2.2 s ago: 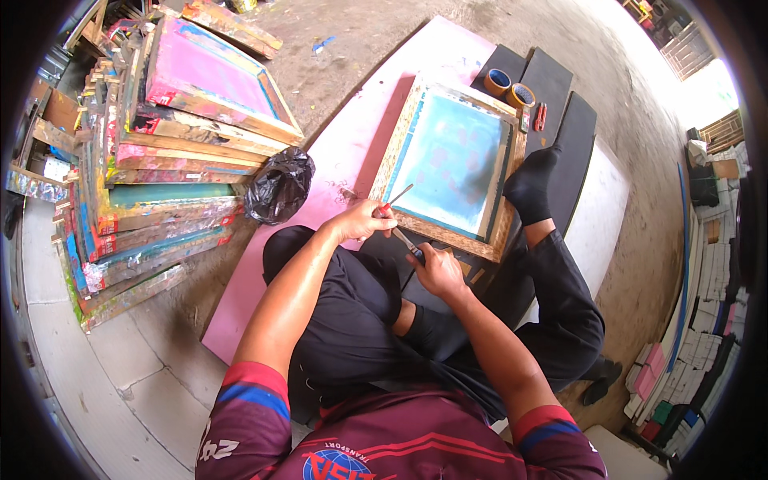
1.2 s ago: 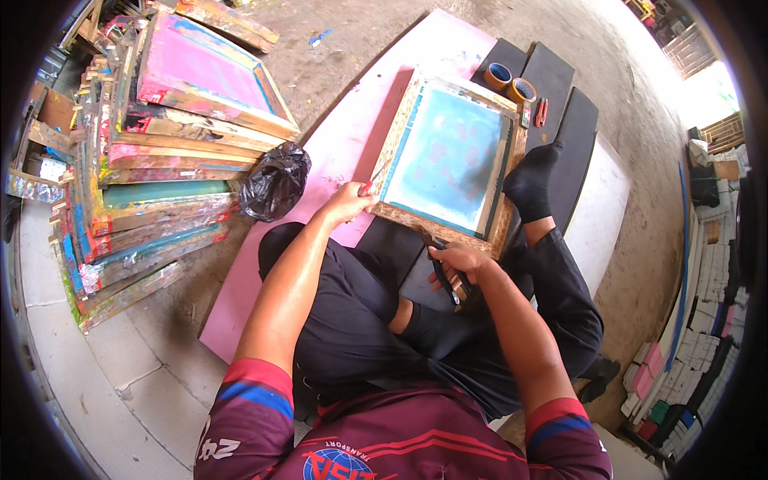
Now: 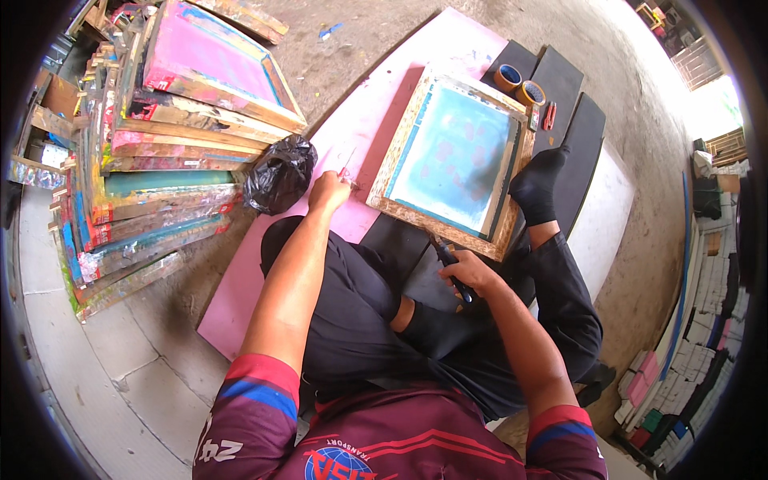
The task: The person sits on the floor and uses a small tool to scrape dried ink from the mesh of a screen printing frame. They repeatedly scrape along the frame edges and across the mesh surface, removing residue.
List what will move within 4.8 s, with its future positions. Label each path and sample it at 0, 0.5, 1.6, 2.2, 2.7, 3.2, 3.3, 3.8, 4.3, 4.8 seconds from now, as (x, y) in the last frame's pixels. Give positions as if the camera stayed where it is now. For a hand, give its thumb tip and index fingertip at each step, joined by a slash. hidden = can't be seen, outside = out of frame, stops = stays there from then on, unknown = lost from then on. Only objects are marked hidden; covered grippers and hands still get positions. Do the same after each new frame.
red-handled screwdriver: (344, 170) (352, 171) (346, 174) (360, 170) (332, 157) (329, 159) (319, 154) (340, 153) (345, 153) (347, 152)
black-handled pliers: (449, 262) (455, 256) (443, 250) (401, 240) (370, 208) (379, 221) (401, 227) (462, 250) stops
left hand: (346, 182)/(338, 183) (352, 184)/(343, 184) (354, 184)/(340, 184) (373, 180)/(374, 188) (349, 162)/(353, 170) (347, 163)/(344, 171) (337, 158)/(333, 172) (352, 160)/(343, 174) (357, 160)/(347, 174) (361, 158)/(349, 173)
right hand: (440, 271)/(444, 269) (443, 258)/(452, 264) (444, 260)/(451, 252) (397, 244)/(391, 237) (371, 199)/(356, 205) (382, 212)/(370, 216) (399, 223)/(395, 227) (459, 260)/(462, 260) (452, 257)/(461, 258) (449, 250)/(464, 251)

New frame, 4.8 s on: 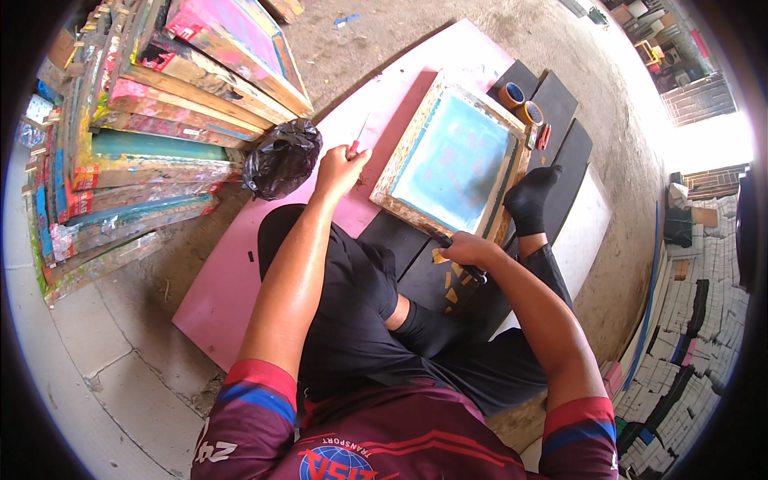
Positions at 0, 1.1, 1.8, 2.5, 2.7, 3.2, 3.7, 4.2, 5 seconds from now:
red-handled screwdriver: (355, 144) (358, 156) (360, 158) (361, 160) (361, 160) (390, 191) (380, 180) (364, 163) (364, 162)
black-handled pliers: (456, 251) (438, 262) (438, 255) (436, 248) (433, 250) (404, 242) (408, 252) (410, 256) (410, 250)
left hand: (369, 152)/(353, 166) (366, 166)/(352, 173) (370, 168)/(354, 176) (369, 171)/(353, 178) (369, 169)/(353, 177) (395, 204)/(391, 208) (387, 193)/(378, 198) (372, 175)/(361, 184) (371, 174)/(358, 180)
right hand: (444, 253)/(456, 254) (428, 264)/(432, 269) (434, 251)/(431, 262) (432, 251)/(441, 256) (429, 252)/(436, 251) (397, 251)/(402, 259) stops

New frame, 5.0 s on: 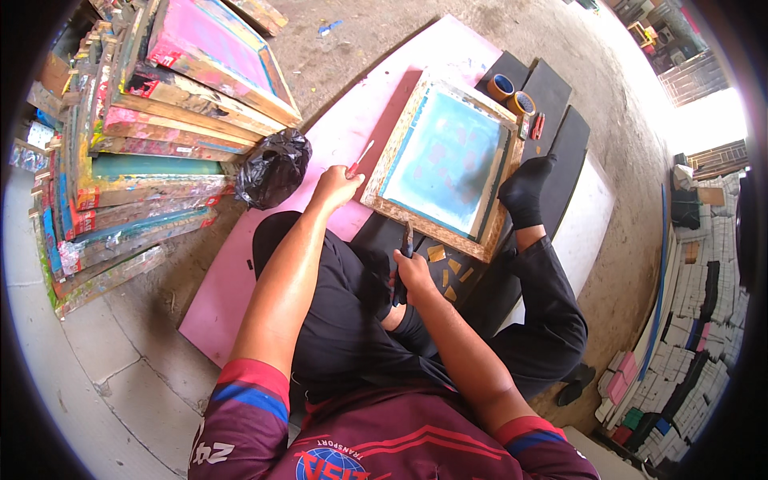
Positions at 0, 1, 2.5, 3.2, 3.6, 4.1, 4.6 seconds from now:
red-handled screwdriver: (355, 166) (350, 160) (330, 152) (334, 155) (335, 152) (335, 156) (378, 187)
black-handled pliers: (406, 250) (396, 237) (427, 261) (428, 251) (424, 246) (429, 246) (405, 239)
left hand: (362, 177)/(350, 184) (360, 170)/(354, 178) (345, 163)/(339, 168) (348, 164)/(340, 173) (350, 160)/(341, 171) (350, 166)/(343, 175) (385, 202)/(381, 205)
right hand: (395, 250)/(394, 262) (384, 243)/(385, 250) (418, 264)/(427, 269) (420, 258)/(429, 259) (422, 253)/(433, 256) (421, 251)/(432, 250) (393, 240)/(401, 253)

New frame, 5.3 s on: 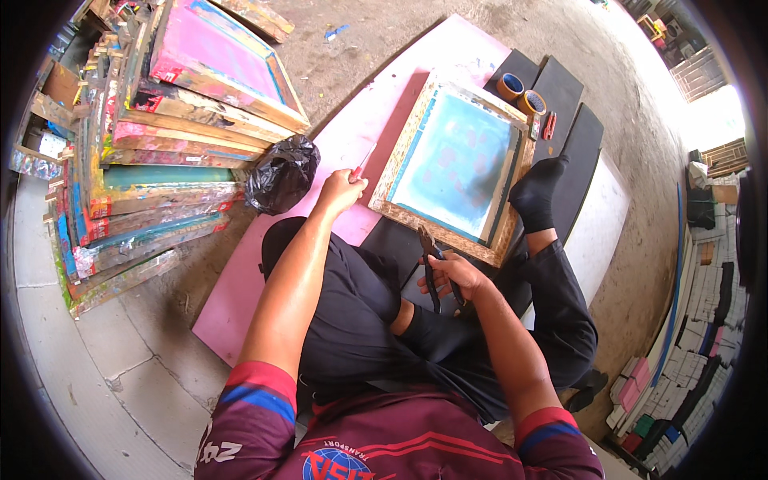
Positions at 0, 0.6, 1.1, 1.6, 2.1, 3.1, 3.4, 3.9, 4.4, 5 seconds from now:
red-handled screwdriver: (359, 170) (349, 173) (343, 175) (341, 164) (337, 162) (339, 161) (344, 163) (370, 179) stops
black-handled pliers: (434, 262) (441, 260) (431, 250) (386, 218) (372, 213) (438, 254) (439, 262) (432, 259) (434, 245) (435, 247)
left hand: (366, 182)/(359, 186) (352, 185)/(343, 186) (344, 187)/(334, 186) (355, 173)/(355, 181) (349, 171)/(348, 181) (353, 167)/(347, 182) (357, 171)/(350, 182) (371, 192)/(364, 192) stops
right hand: (431, 254)/(422, 263) (430, 251)/(433, 268) (426, 256)/(438, 261) (384, 232)/(396, 242) (361, 218)/(367, 224) (433, 247)/(431, 259) (432, 261)/(432, 267) (422, 262)/(427, 266) (428, 248)/(444, 251) (428, 250)/(440, 251)

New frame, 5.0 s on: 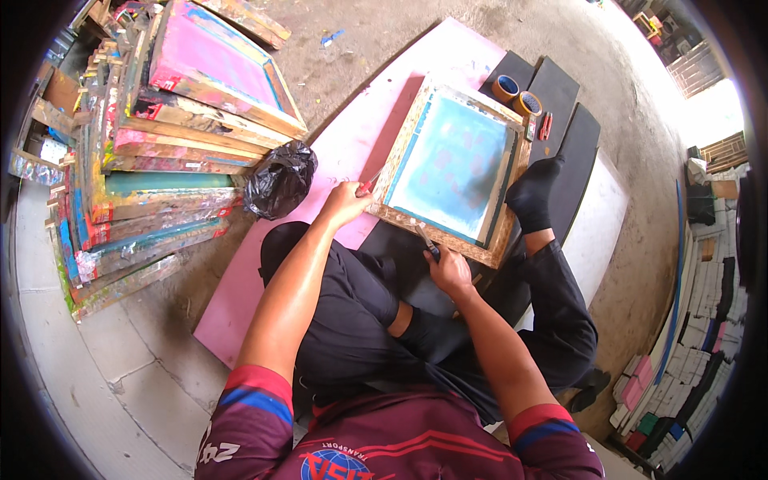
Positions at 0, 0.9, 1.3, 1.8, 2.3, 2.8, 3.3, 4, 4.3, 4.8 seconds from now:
red-handled screwdriver: (367, 185) (375, 186) (337, 166) (340, 170) (342, 169) (342, 170) (344, 171) stops
black-handled pliers: (433, 250) (413, 244) (434, 263) (431, 261) (432, 258) (433, 258) (438, 260) stops
left hand: (373, 197)/(365, 197) (382, 195)/(377, 195) (345, 177)/(333, 179) (353, 181)/(337, 184) (353, 180)/(336, 178) (354, 181)/(338, 182) (355, 180)/(341, 182) (357, 182)/(344, 184) stops
right hand: (426, 253)/(438, 253) (406, 247)/(406, 251) (432, 262)/(426, 264) (427, 261)/(424, 267) (428, 256)/(424, 262) (428, 253)/(423, 261) (432, 247)/(428, 262) (423, 264)/(427, 270) (430, 257)/(430, 262) (431, 253)/(432, 261)

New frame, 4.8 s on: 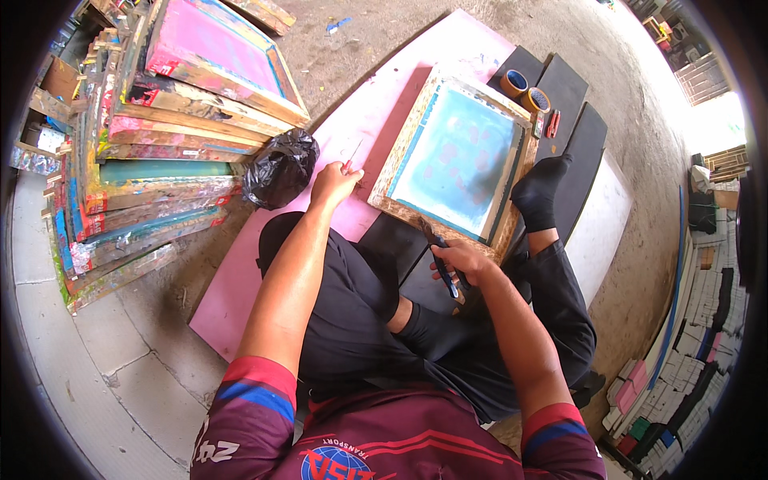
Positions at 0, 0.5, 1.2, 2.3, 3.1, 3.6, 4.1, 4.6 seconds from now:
black-handled pliers: (440, 254) (447, 250) (433, 247) (431, 252) (439, 250) (428, 243) stops
left hand: (361, 174)/(347, 177) (359, 173)/(348, 178) (358, 176)/(341, 169) (368, 177)/(362, 181) (347, 176)/(337, 178) (349, 177)/(336, 178) (352, 181)/(339, 182) (366, 181)/(354, 185)
right hand: (432, 248)/(433, 257) (436, 241)/(438, 256) (427, 250)/(439, 251) (425, 247)/(427, 258) (426, 243)/(436, 262) (423, 247)/(434, 253) stops

